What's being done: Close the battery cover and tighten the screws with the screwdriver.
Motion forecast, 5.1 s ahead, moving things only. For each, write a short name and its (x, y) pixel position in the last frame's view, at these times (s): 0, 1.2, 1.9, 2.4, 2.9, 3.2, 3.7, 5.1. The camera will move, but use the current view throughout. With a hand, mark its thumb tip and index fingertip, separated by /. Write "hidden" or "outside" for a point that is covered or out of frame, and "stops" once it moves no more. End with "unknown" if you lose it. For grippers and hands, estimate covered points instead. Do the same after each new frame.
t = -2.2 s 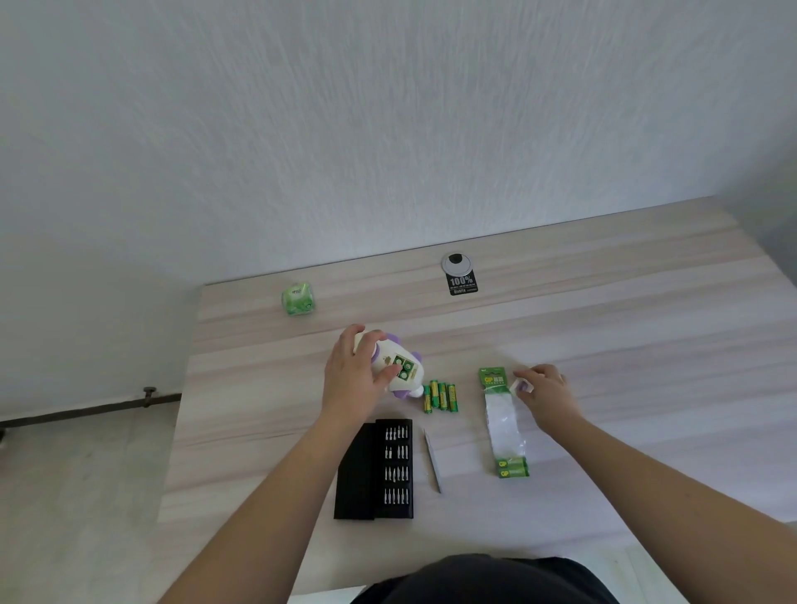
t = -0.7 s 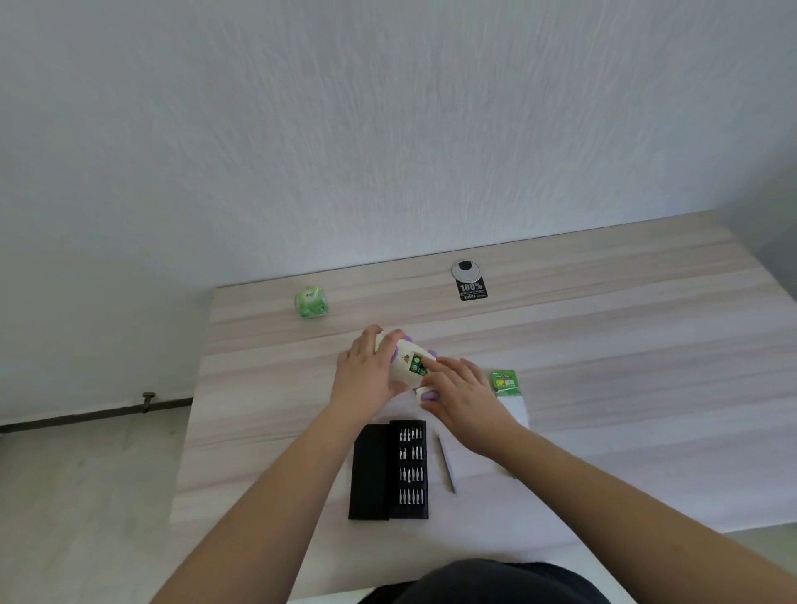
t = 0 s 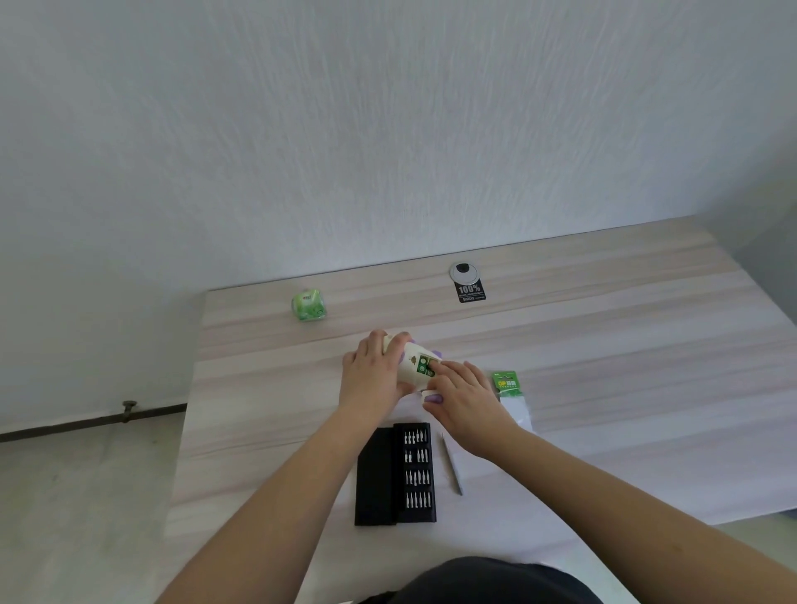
white battery cover with purple spot: (433, 397) (424, 360) (427, 358) (422, 350) (422, 361) (424, 358) (429, 362) (431, 361)
left hand: (415, 385)/(408, 335) (422, 370)/(416, 351) (425, 368)/(418, 350) (433, 369)/(411, 355) (418, 368)/(419, 343) (420, 365)/(416, 347) (426, 374)/(418, 354) (434, 376)/(427, 349)
right hand: (428, 397)/(431, 391) (425, 360)/(423, 358) (445, 357)/(444, 346) (432, 351)/(422, 343) (429, 351)/(426, 345) (461, 349)/(449, 347) (449, 355)/(435, 356) (426, 358)/(430, 350)

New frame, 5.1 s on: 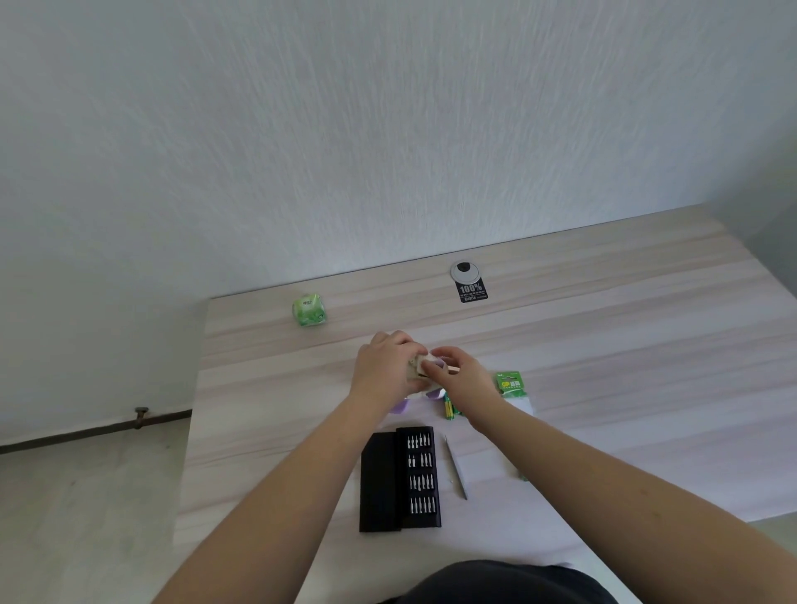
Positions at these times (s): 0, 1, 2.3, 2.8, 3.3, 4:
left hand: (434, 380)/(426, 352) (430, 386)/(422, 350) (424, 390)/(422, 348) (411, 366)/(399, 331) (413, 360)/(388, 347) (414, 358)/(391, 345)
right hand: (425, 363)/(430, 354) (435, 363)/(434, 363) (436, 377)/(436, 370) (437, 375)/(440, 377) (434, 370)/(432, 365) (424, 356)/(418, 348)

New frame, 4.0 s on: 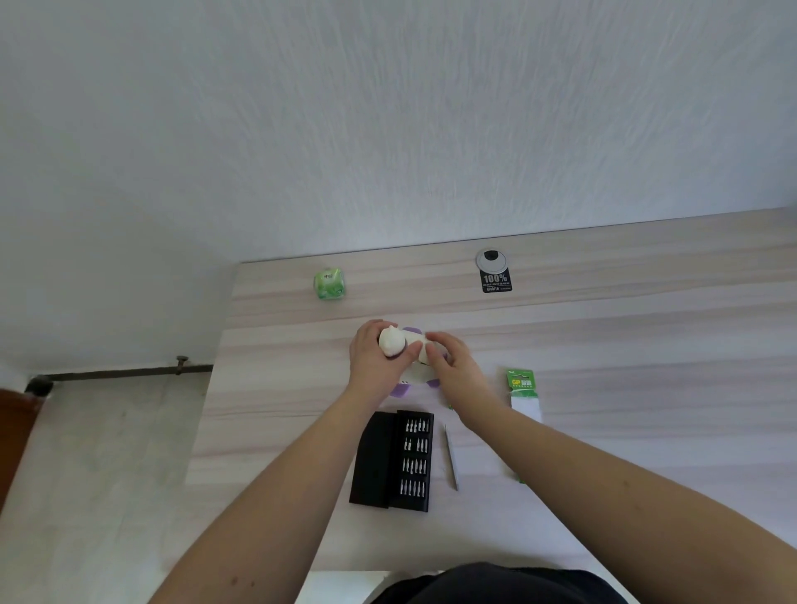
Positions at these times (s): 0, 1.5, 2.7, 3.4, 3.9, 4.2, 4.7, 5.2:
white battery cover with purple spot: (430, 352) (433, 358) (424, 356) (426, 356) (430, 364) stops
left hand: (419, 344)/(398, 328) (414, 345)/(396, 330) (419, 367)/(398, 328) (420, 365)/(408, 324) (426, 366)/(385, 318) (421, 364)/(391, 312) (425, 362)/(399, 307) (418, 360)/(392, 310)
right hand: (428, 343)/(425, 335) (428, 370)/(435, 340) (416, 349)/(416, 346) (420, 345)/(418, 347) (433, 361)/(438, 350) (436, 364)/(442, 357) (433, 358)/(446, 353) (437, 362)/(447, 367)

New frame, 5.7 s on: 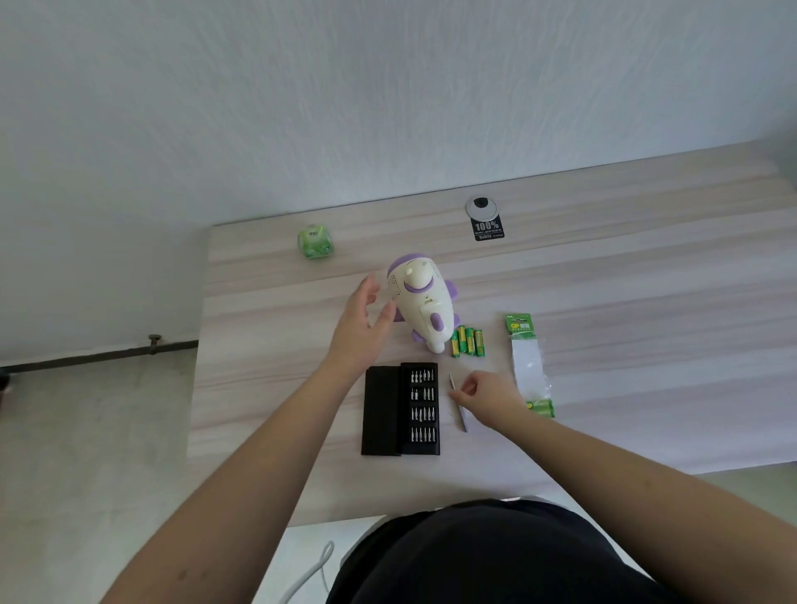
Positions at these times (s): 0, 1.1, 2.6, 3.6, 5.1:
silver screwdriver: (458, 405) (472, 396) (471, 328) (460, 333) (468, 337)
left hand: (390, 305)/(374, 279) (453, 408)/(453, 404) (408, 303)/(426, 305) (410, 310)/(420, 317) (414, 312)/(431, 324)
right hand: (449, 388)/(464, 394) (480, 396)/(481, 396) (455, 325)/(457, 325) (447, 336)/(451, 335) (454, 337)/(457, 336)

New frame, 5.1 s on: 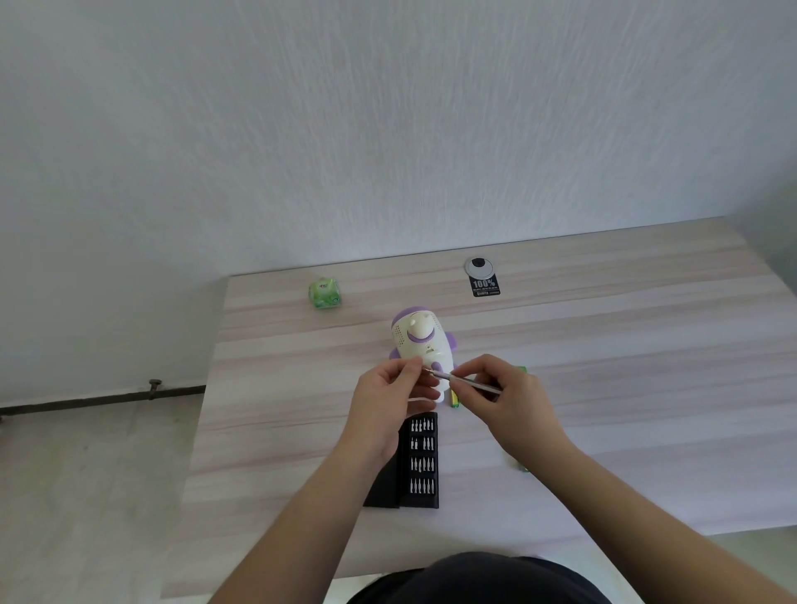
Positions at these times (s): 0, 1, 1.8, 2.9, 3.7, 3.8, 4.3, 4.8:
silver screwdriver: (466, 381) (470, 363) (461, 357) (456, 358) (456, 355) (456, 354) (445, 337) (437, 338)
left hand: (416, 359)/(432, 370) (436, 351)/(419, 309) stops
right hand: (453, 382)/(456, 382) (471, 365)/(464, 365) (455, 352)/(457, 357) (452, 357)/(454, 359) (453, 353)/(454, 357) (454, 352)/(455, 354) (457, 330)/(462, 342) (447, 336)/(451, 335)

